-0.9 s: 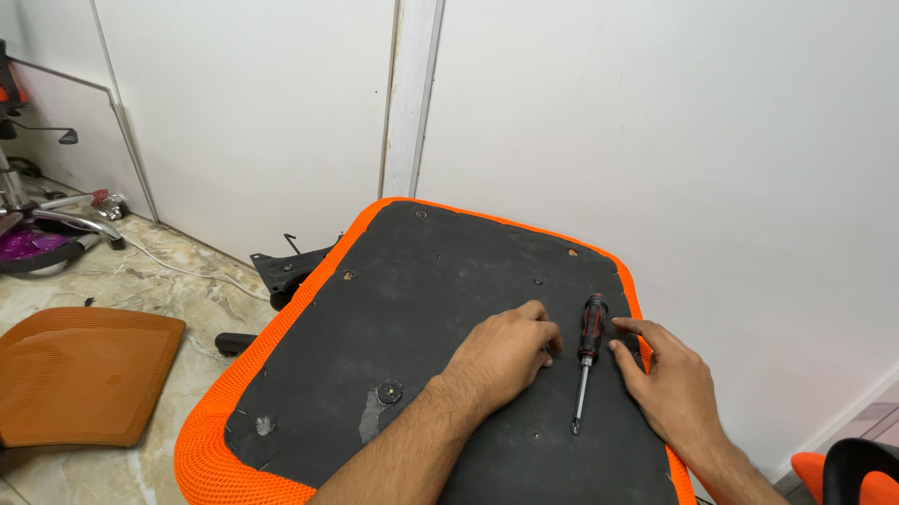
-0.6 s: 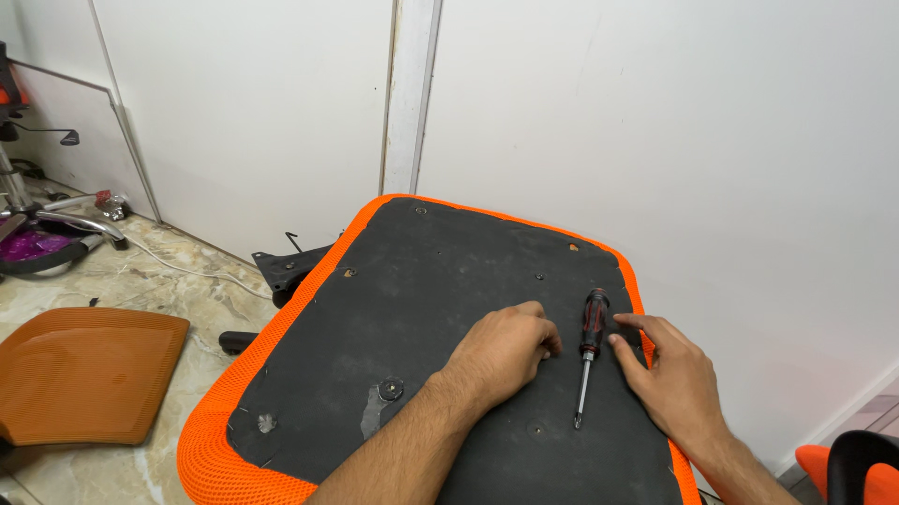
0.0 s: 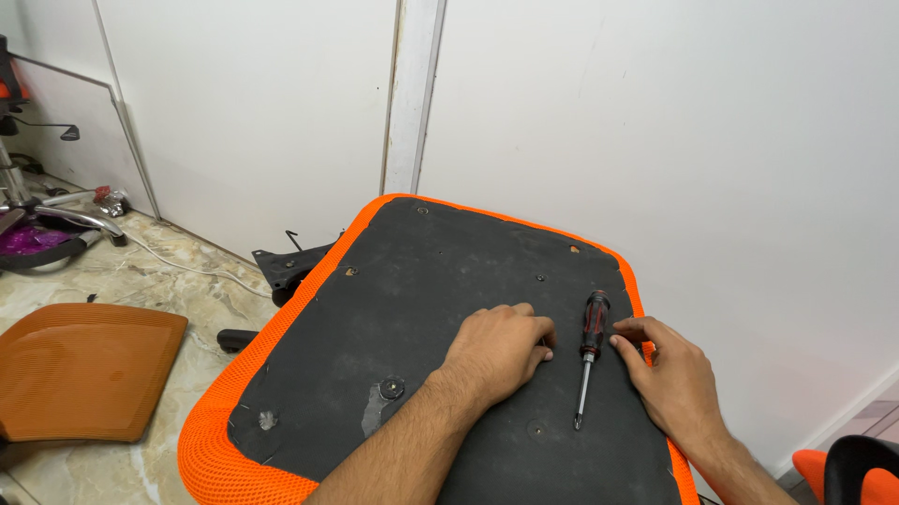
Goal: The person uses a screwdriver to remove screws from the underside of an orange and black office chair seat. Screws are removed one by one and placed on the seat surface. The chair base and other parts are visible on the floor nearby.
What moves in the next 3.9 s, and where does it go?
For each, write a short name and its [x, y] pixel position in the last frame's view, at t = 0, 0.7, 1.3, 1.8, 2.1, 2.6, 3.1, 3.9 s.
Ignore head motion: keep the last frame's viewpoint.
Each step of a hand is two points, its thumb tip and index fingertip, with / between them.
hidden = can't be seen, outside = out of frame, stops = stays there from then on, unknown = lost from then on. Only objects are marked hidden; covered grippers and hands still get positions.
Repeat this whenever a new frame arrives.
left hand: [552, 354]/[542, 350] [550, 355]/[542, 350] [548, 355]/[541, 350] [547, 359]/[541, 350] [545, 357]/[542, 349] [546, 359]/[542, 349] [539, 358]/[545, 350] [553, 375]/[551, 327]

